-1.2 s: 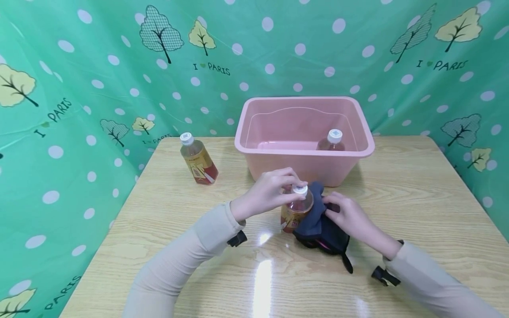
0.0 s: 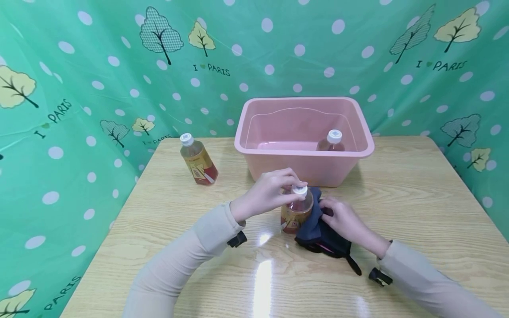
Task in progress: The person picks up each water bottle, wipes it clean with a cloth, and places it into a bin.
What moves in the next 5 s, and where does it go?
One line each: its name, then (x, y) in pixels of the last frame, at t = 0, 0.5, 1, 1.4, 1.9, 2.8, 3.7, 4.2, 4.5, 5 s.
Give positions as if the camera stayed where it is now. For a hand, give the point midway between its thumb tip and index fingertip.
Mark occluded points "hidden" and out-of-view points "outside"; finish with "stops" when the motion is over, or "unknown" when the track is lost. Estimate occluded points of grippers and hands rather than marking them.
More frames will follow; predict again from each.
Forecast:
dark grey and black cloth: (322, 231) (325, 235) (325, 235) (328, 232) (331, 232) (331, 232) (328, 225) (323, 219) (319, 217) (315, 220)
right hand: (319, 214) (317, 218) (320, 218) (329, 216) (333, 218) (332, 218) (332, 212) (327, 205) (323, 203) (318, 205)

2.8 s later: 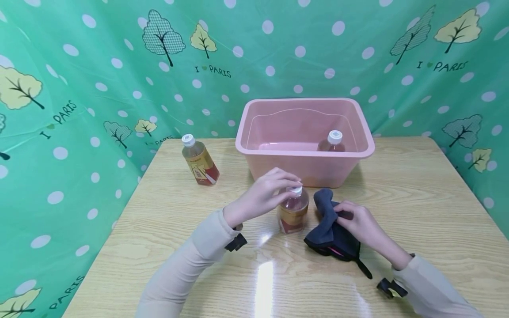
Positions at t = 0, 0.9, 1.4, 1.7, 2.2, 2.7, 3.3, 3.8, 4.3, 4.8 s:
dark grey and black cloth: (331, 232) (328, 225) (323, 219) (320, 217) (315, 221) (315, 227) (317, 235) (318, 236) (316, 228) (316, 220)
right hand: (332, 218) (332, 212) (328, 206) (323, 203) (318, 205) (316, 210) (314, 216) (314, 217) (317, 209) (318, 205)

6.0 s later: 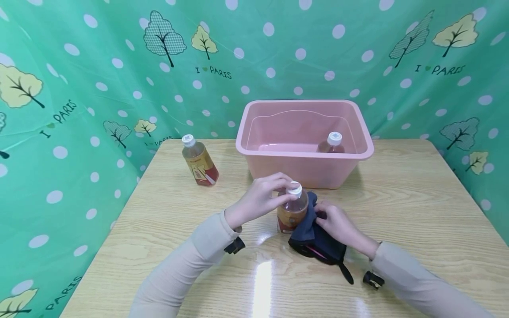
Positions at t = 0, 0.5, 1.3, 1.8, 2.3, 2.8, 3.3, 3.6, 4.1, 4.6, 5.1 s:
dark grey and black cloth: (317, 236) (317, 236) (314, 224) (314, 232) (316, 238) (317, 238) (320, 236) stops
right hand: (314, 218) (313, 217) (317, 208) (314, 214) (313, 219) (314, 219) (321, 218) (326, 218) stops

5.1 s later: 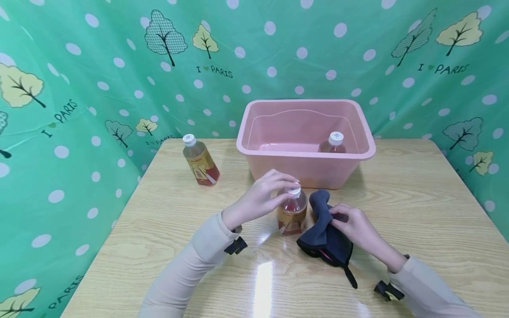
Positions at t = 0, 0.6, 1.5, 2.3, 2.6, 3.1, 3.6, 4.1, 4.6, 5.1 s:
dark grey and black cloth: (324, 235) (325, 234) (321, 221) (317, 220) (316, 225) (317, 231) (319, 235) (316, 231) (317, 221) (315, 224)
right hand: (327, 220) (327, 220) (326, 205) (318, 205) (317, 209) (315, 213) (313, 216) (316, 211) stops

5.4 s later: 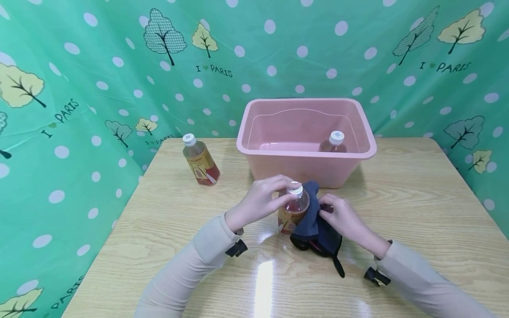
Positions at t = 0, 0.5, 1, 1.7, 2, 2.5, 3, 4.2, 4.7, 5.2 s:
dark grey and black cloth: (316, 227) (318, 234) (319, 235) (316, 225) (316, 223) (316, 228) (318, 234) (319, 236) (322, 234) (327, 233)
right hand: (316, 210) (315, 214) (314, 216) (319, 208) (319, 207) (317, 211) (315, 214) (315, 217) (324, 215) (329, 216)

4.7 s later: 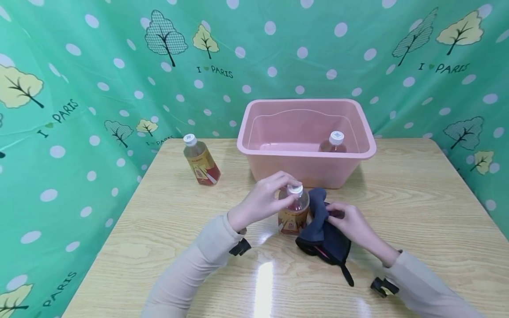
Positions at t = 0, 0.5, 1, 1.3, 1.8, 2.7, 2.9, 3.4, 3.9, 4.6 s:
dark grey and black cloth: (323, 234) (327, 233) (328, 233) (328, 233) (327, 233) (324, 224) (322, 221) (318, 214) (314, 212) (311, 220)
right hand: (325, 215) (329, 216) (332, 216) (331, 216) (329, 217) (327, 209) (326, 206) (322, 198) (315, 198) (314, 204)

